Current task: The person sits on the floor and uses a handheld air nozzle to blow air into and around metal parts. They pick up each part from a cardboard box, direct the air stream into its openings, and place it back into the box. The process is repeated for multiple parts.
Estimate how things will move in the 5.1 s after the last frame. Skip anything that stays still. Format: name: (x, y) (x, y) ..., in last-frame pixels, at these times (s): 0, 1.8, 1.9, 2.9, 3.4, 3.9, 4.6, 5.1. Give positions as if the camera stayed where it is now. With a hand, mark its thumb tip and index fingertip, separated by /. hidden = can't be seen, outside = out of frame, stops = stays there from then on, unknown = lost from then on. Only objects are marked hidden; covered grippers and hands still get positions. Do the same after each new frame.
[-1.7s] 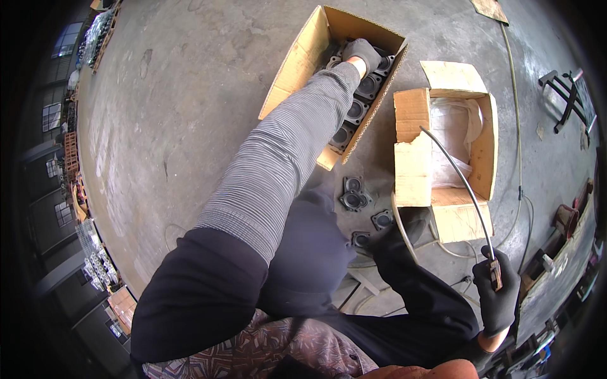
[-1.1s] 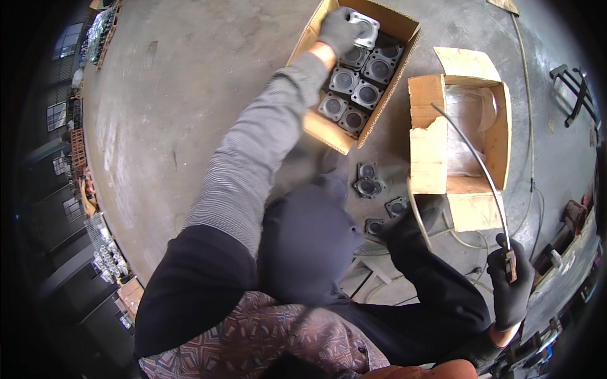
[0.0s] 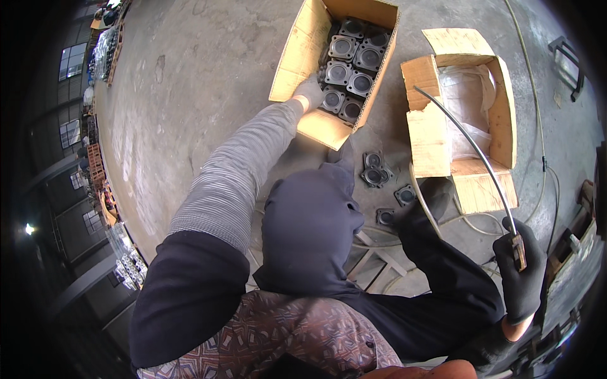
left hand: (326, 90)/(315, 79) (317, 95)/(317, 91) (318, 95)/(318, 91) (311, 85)/(307, 83) (312, 85)/(308, 84) (313, 93)/(314, 91) (330, 73)/(323, 62) (360, 48)/(338, 39)

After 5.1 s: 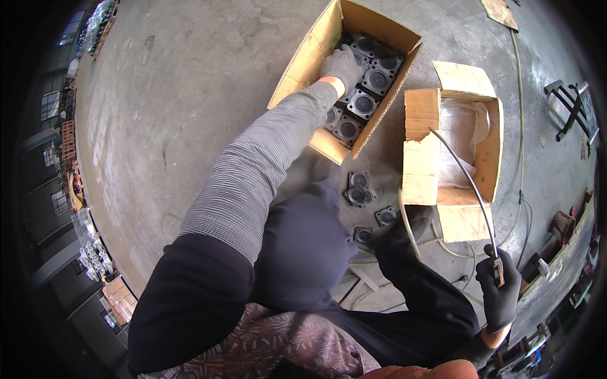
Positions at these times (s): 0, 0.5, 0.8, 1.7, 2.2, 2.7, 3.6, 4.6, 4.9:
square metal flange part: hidden (379, 64) (341, 60) (325, 87) (325, 86) (364, 103) stops
left hand: (365, 66)/(344, 52) (371, 83)/(387, 66) (339, 77)/(343, 46) (321, 105)/(326, 61) (322, 107)/(328, 60) (358, 109)/(376, 88) (375, 83)/(391, 64) (349, 74)/(372, 54) (348, 76)/(375, 58)

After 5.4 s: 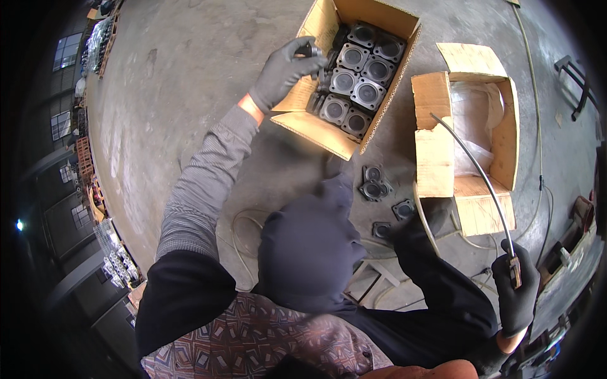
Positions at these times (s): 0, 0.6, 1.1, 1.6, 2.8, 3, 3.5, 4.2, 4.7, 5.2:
square metal flange part: (309, 52) (319, 89) (326, 96) (324, 89) (323, 98) (329, 108) (332, 109) (320, 106) (357, 122) (355, 122)
left hand: (325, 64)/(318, 42) (327, 107)/(326, 67) (337, 114)/(337, 72) (339, 105)/(335, 72) (324, 112)/(335, 84) (328, 118)/(345, 94) (328, 118)/(341, 90) (324, 123)/(326, 88) (354, 132)/(368, 111) (340, 109)/(341, 95)

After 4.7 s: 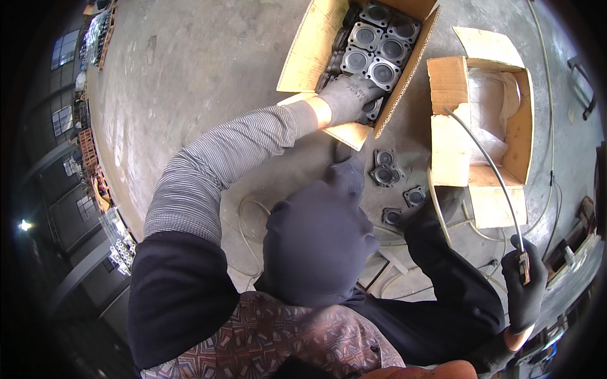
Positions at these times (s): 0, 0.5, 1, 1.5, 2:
left hand: (366, 114)/(381, 93) (352, 90)/(353, 75) (371, 66)/(367, 33) (367, 57)/(357, 28) (359, 38)/(343, 26)

